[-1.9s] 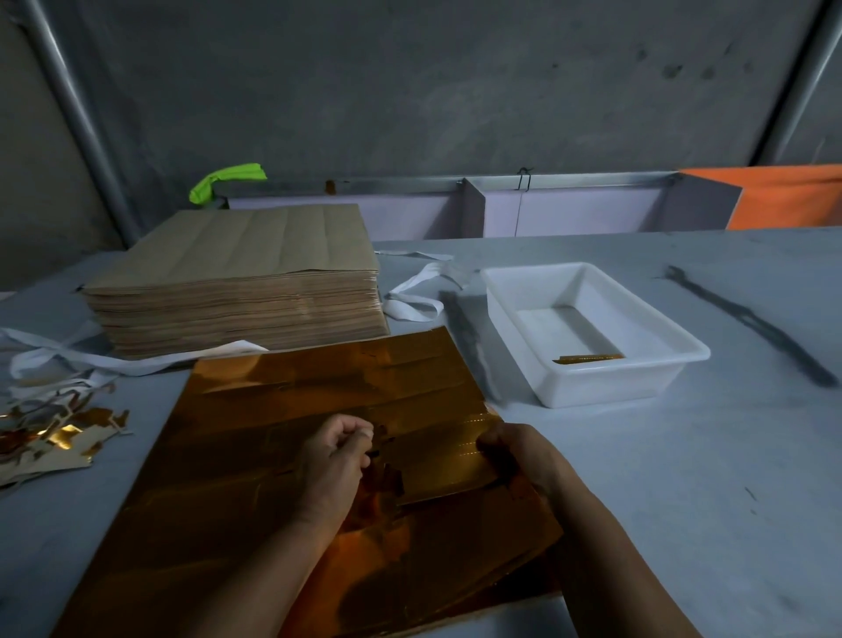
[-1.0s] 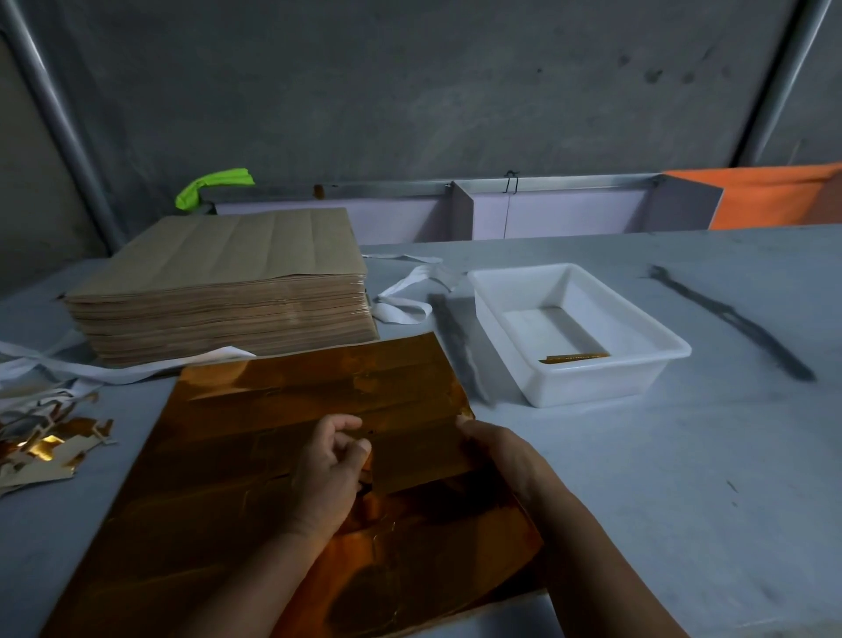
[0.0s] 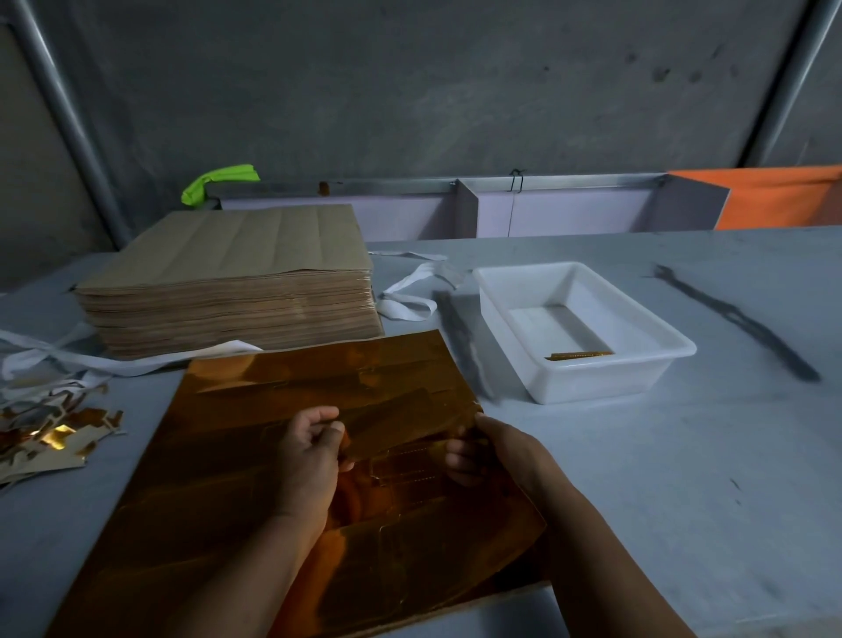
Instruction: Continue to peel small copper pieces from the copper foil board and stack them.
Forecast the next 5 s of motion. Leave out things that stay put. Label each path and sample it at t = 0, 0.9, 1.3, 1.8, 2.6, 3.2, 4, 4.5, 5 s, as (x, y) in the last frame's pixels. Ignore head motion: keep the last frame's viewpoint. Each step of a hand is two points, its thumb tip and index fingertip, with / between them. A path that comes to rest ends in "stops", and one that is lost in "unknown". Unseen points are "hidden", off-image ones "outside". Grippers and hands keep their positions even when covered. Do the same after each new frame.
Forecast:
large copper foil sheet: (292, 480) (287, 494) (289, 488) (291, 487) (284, 480) stops
small copper foil cutouts: (401, 424) (432, 381) (436, 377) (465, 365) (476, 375) (440, 432) (433, 439) (447, 408) (450, 396)
left hand: (334, 422)/(339, 406) (382, 419)/(399, 422) (470, 455)/(471, 458) (451, 454)/(453, 471) (366, 419)/(386, 426) (407, 417)/(412, 430) (355, 414)/(363, 421) (370, 444)/(366, 430) (384, 434)/(408, 429)
right hand: (475, 415)/(458, 438) (463, 385)/(456, 399) (469, 378)/(456, 398) (495, 377)/(483, 385) (502, 393)/(492, 399) (445, 432)/(451, 435) (433, 419)/(453, 448) (474, 364)/(474, 396) (480, 356)/(482, 383)

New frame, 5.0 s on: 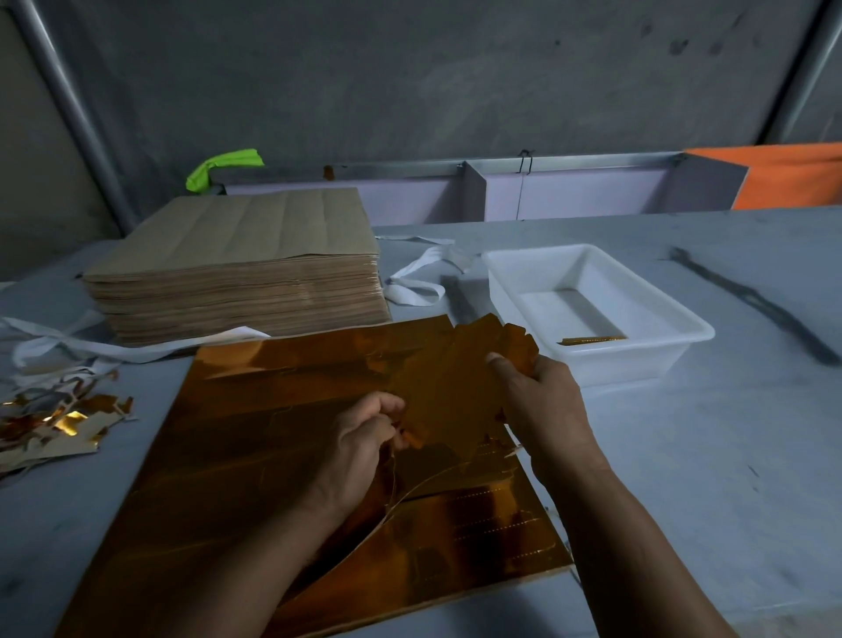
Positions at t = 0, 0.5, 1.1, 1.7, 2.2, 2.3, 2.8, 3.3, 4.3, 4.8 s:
large copper foil sheet: (289, 471) (288, 470) (286, 468) (288, 468) (279, 456) (279, 453) (277, 452) (284, 454) (292, 456) (293, 456)
small copper foil cutouts: (460, 381) (471, 389) (584, 399) (563, 422) (571, 421) stops
left hand: (393, 420)/(417, 415) (402, 410)/(411, 434) (393, 413)/(409, 428) (390, 377)/(397, 396) (361, 363)/(380, 373) (357, 361)/(375, 369) (344, 352)/(364, 363) (389, 385)/(414, 382) (374, 410)/(368, 372) (372, 404)/(373, 380)
right hand: (491, 341)/(494, 368) (499, 349)/(501, 374) (614, 397)/(602, 407) (565, 417)/(568, 483) (475, 409)/(447, 397) (456, 433)/(427, 388) (423, 417)/(414, 413) (427, 383)/(413, 391) (431, 387)/(420, 395) (436, 387)/(428, 391)

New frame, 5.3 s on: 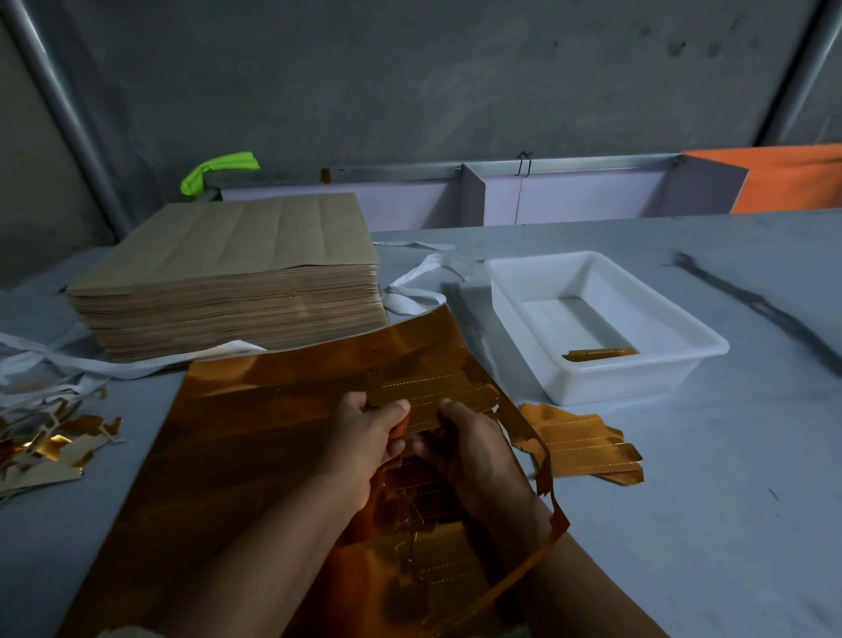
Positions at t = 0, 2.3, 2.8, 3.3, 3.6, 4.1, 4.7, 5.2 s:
large copper foil sheet: (289, 480) hidden hidden (299, 428) (283, 450) (268, 449) (267, 439) (263, 443)
small copper foil cutout: (432, 399) (589, 406) (593, 439) (594, 453) stops
copper foil cutouts with ragged edge: hidden hidden hidden hidden hidden (393, 331) (405, 332) (410, 360)
left hand: (404, 399)/(375, 388) (558, 387)/(540, 359) (581, 413)/(554, 390) (483, 316)/(499, 298) (389, 391)/(390, 360) (406, 396)/(364, 353) (399, 367)/(392, 368) (364, 376)/(365, 345)

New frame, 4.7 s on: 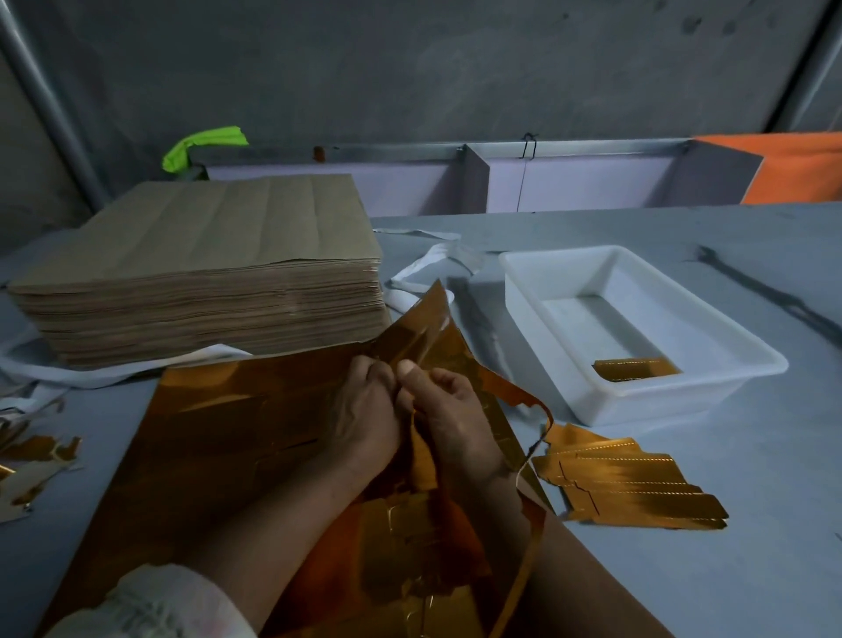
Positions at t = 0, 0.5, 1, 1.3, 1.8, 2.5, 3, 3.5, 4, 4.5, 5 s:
large copper foil sheet: (250, 474) (248, 468) (250, 466) (249, 464) (248, 465) (250, 460) stops
copper foil cutouts with ragged edge: (414, 342) (417, 371) (424, 369) (429, 362) (434, 374) (427, 382) (419, 370) (423, 371) (413, 371) (414, 359) (412, 368)
left hand: (407, 382)/(398, 383) (365, 389)/(365, 352) (368, 393)/(366, 355) (370, 390)/(366, 354) (372, 400)/(366, 369) (368, 347)/(368, 368) (357, 347)/(360, 356) (378, 357)/(372, 371) (378, 357)/(380, 377) (388, 366)/(381, 386) (352, 351)/(368, 360)
right hand: (393, 365)/(418, 369) (429, 380)/(415, 392) (439, 377)/(432, 380) (443, 375)/(438, 378) (452, 379)/(447, 384) (435, 384)/(445, 382) (436, 384)/(443, 386) (424, 392)/(420, 400) (429, 388)/(420, 395) (409, 369)/(399, 381) (423, 383)/(427, 383)

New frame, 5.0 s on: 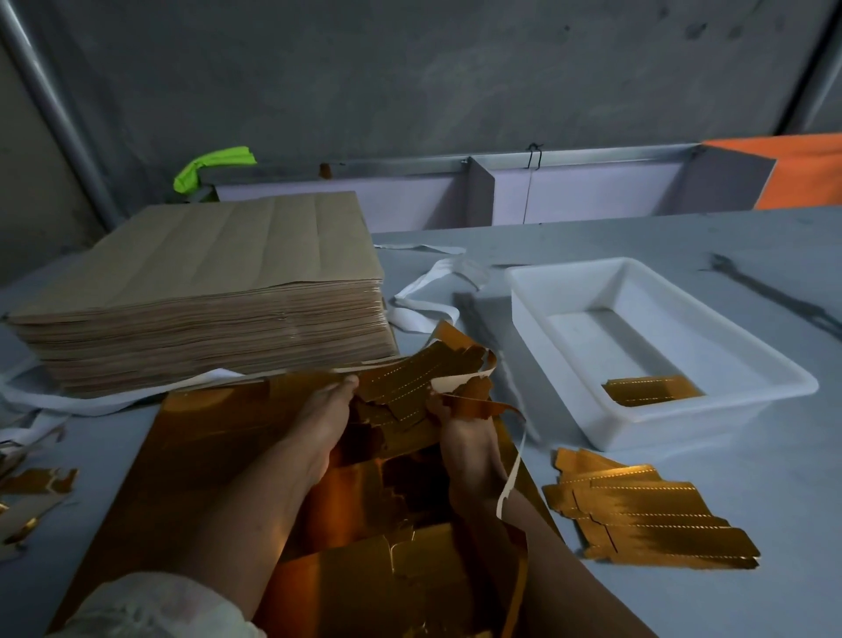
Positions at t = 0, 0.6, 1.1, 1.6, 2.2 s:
large copper foil sheet: (243, 493) (244, 499) (248, 500) (258, 519) (258, 519)
copper foil cutouts with ragged edge: (414, 392) (435, 398) (421, 471) (418, 456) (400, 473)
left hand: (353, 375)/(369, 383) (361, 378)/(373, 386) (379, 372)/(384, 396) (319, 430)/(318, 438) (390, 364)/(404, 373)
right hand: (426, 408)/(431, 407) (454, 411)/(440, 418) (441, 487)/(410, 489) (436, 460)/(425, 466) (413, 471)/(414, 473)

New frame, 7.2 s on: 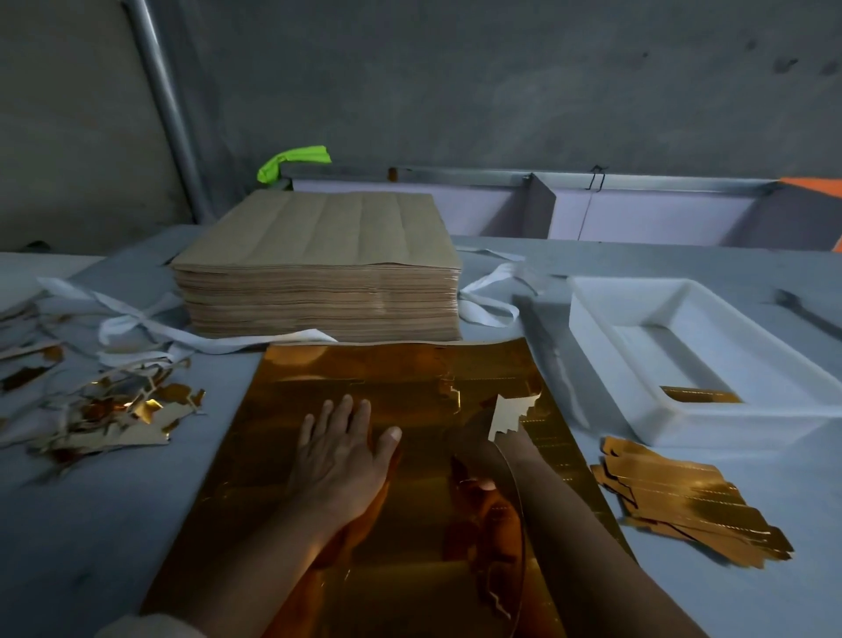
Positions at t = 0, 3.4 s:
large copper foil sheet: (349, 493) (345, 449)
left hand: (395, 424)/(365, 390) (478, 329)/(481, 355)
right hand: (473, 435)/(474, 434) (468, 384)/(470, 392)

